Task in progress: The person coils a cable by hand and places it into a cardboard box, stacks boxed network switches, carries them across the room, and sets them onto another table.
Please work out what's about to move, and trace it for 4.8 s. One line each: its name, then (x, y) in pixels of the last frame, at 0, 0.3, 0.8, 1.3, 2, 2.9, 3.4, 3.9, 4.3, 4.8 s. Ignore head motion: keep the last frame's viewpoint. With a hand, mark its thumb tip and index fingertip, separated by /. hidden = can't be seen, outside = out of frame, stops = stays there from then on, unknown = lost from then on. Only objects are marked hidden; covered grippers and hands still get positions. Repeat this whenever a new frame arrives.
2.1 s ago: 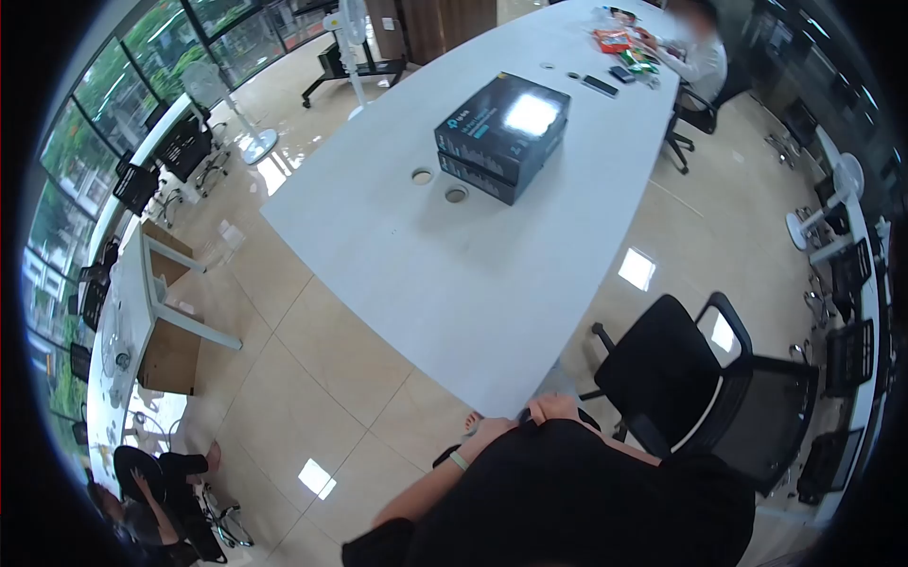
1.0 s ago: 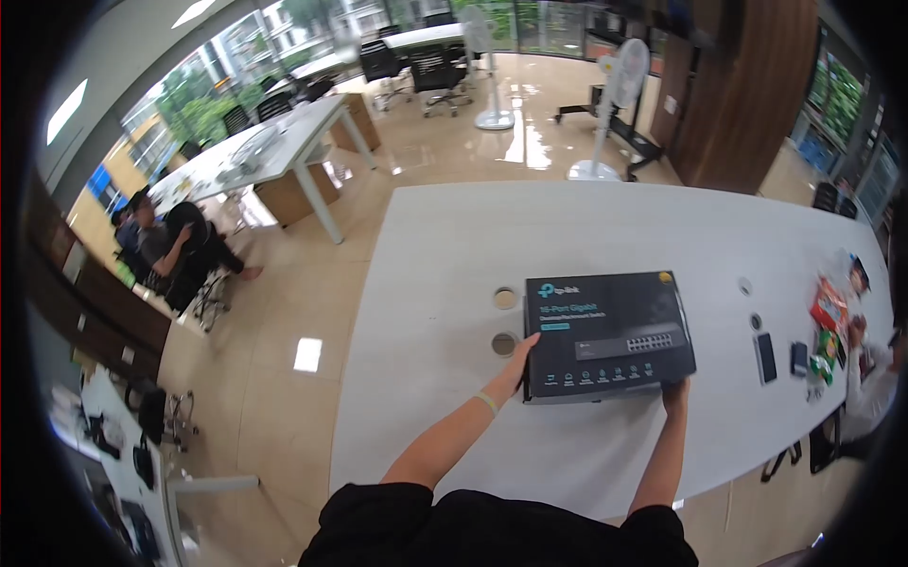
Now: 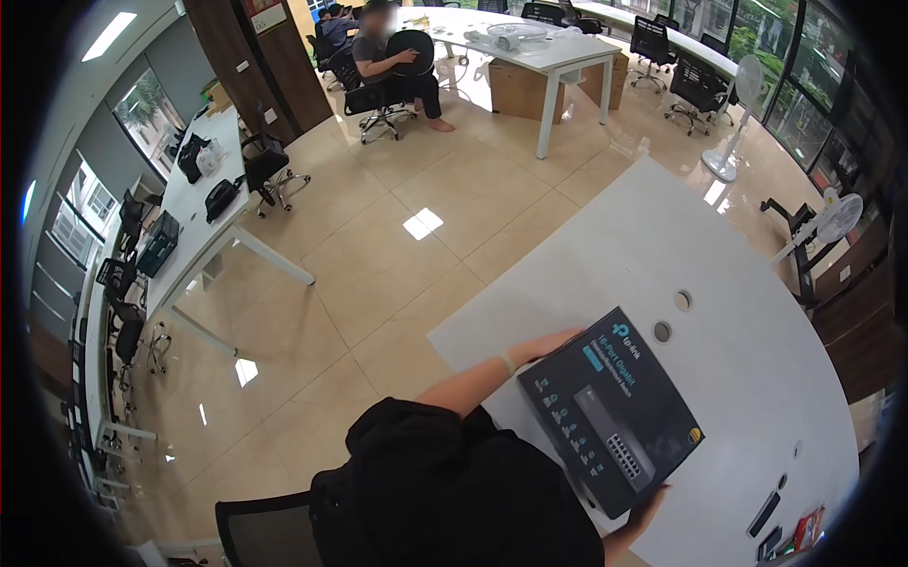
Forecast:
stack of two black TP-Link switch boxes: (610, 412) (616, 413) (464, 326) (301, 336) (219, 342) (177, 309) (177, 293) (178, 278) stops
left hand: (574, 327)/(587, 344) (580, 331)/(595, 350) (344, 283)/(378, 289) (226, 359)/(247, 352) unknown
right hand: (663, 486)/(655, 471) (644, 460)/(632, 447) (517, 330)/(498, 328) (325, 264)/(315, 275) (199, 279)/(203, 295) (176, 264)/(180, 273) (172, 254)/(177, 263) (170, 241)/(176, 251) (173, 241)/(179, 252) (185, 217)/(194, 227)

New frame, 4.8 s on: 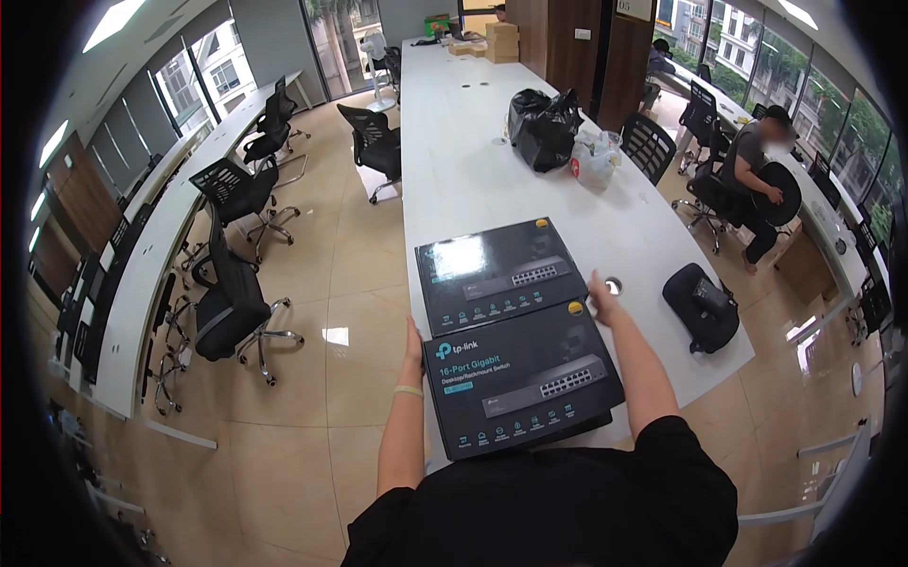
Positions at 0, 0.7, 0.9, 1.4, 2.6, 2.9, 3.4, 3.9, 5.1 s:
left hand: (408, 313)/(438, 317) (419, 317)/(447, 315) (424, 348)/(453, 347) (422, 369)/(450, 364) (424, 373)/(449, 371) (422, 385)/(444, 380) (430, 444)/(446, 439) (423, 443)/(440, 442) (422, 426)/(430, 437)
right hand: (592, 272)/(575, 286) (582, 284)/(558, 304) unknown

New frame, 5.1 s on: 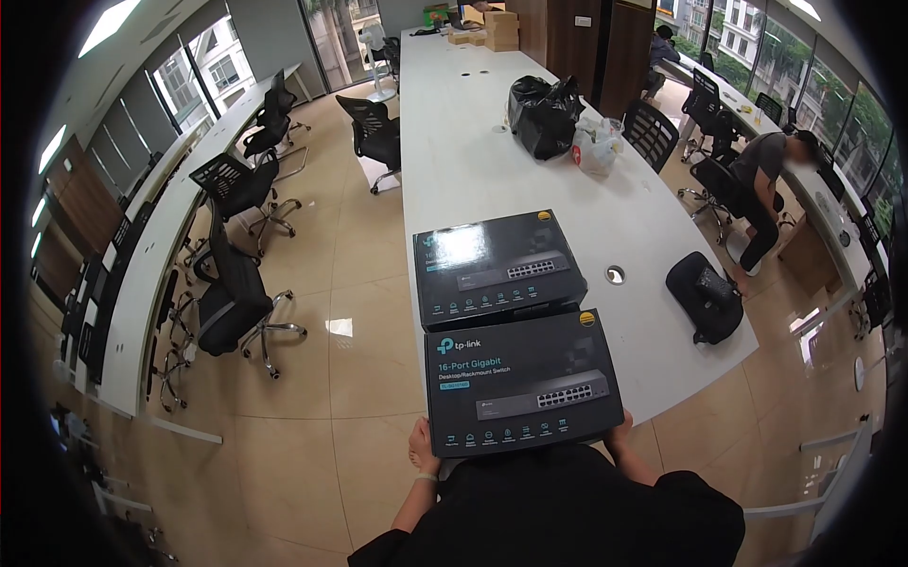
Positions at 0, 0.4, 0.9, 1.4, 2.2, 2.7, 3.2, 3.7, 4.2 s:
left hand: (422, 420)/(430, 430) (428, 428)/(434, 433) (418, 434)/(437, 429) (420, 430)/(442, 421) (432, 432)/(439, 424) (430, 435)/(436, 425) (443, 443)/(446, 422) (440, 554)/(428, 545) (500, 541)/(487, 532)
right hand: (604, 407)/(604, 409) (619, 406)/(605, 415) (631, 408)/(606, 423) (603, 407)/(602, 407) (614, 403)/(605, 408) (619, 416)/(606, 422) (625, 381)/(611, 394) (572, 474)/(576, 468) outside

